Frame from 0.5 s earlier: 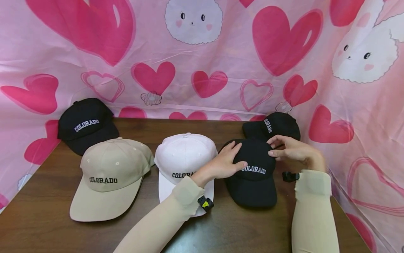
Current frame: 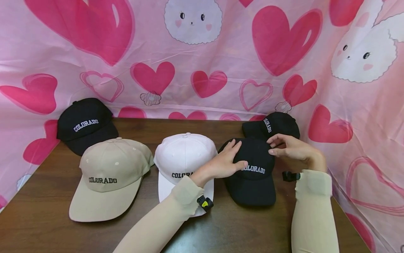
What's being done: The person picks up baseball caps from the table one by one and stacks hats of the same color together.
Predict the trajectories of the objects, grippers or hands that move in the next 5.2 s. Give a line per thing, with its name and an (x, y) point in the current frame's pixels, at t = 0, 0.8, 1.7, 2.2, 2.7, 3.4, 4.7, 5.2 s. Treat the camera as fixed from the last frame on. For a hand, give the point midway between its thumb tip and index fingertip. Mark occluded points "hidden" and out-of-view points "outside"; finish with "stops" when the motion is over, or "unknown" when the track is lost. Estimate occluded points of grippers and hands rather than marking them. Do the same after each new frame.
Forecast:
black Colorado baseball cap: (274, 126) (274, 129) (276, 132) (276, 133) (281, 133) (291, 122) (261, 151) (255, 163)
left hand: (245, 152) (248, 136) (251, 139) (250, 139) (249, 139) (246, 135) (239, 126) (241, 130)
right hand: (271, 148) (300, 123) (294, 135) (290, 135) (295, 128) (308, 112) (283, 136) (278, 151)

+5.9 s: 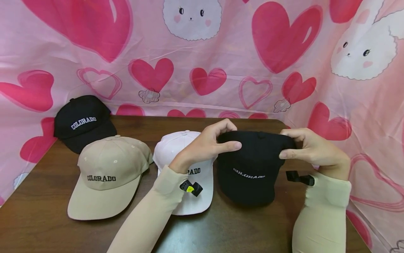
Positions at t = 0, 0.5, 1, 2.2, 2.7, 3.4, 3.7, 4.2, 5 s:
left hand: (239, 142) (244, 137) (244, 139) (244, 148) (246, 151) (246, 151) (246, 151) (245, 148) (207, 124)
right hand: (281, 152) (286, 140) (277, 140) (270, 145) (268, 142) (266, 145) (267, 145) (271, 138) (258, 129)

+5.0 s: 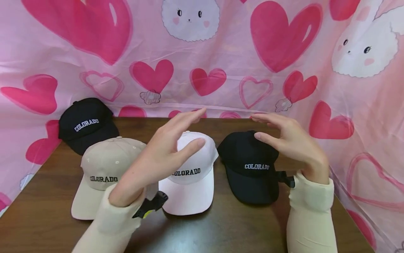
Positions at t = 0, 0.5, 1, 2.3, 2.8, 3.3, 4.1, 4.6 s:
black Colorado baseball cap: (87, 124) (87, 124) (87, 126) (93, 126) (93, 123) (96, 115) (124, 83) (167, 120)
left hand: (203, 125) (109, 94) (85, 101) (71, 116) (76, 112) (89, 100) (111, 72) (160, 108)
right hand: (256, 129) (246, 128) (234, 133) (209, 148) (209, 147) (212, 146) (221, 139) (224, 128)

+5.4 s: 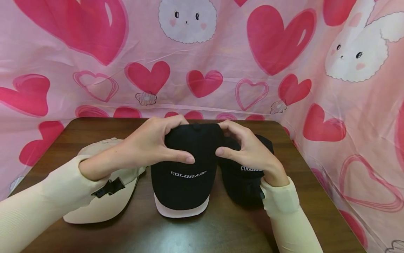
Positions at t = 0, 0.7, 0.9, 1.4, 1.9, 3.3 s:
black Colorado baseball cap: (185, 166) (200, 169) (207, 170) (239, 171) (261, 171) (254, 168)
left hand: (190, 149) (189, 150) (190, 147) (224, 144) (249, 143) (244, 147)
right hand: (215, 143) (227, 151) (237, 149) (267, 149) (285, 148) (275, 153)

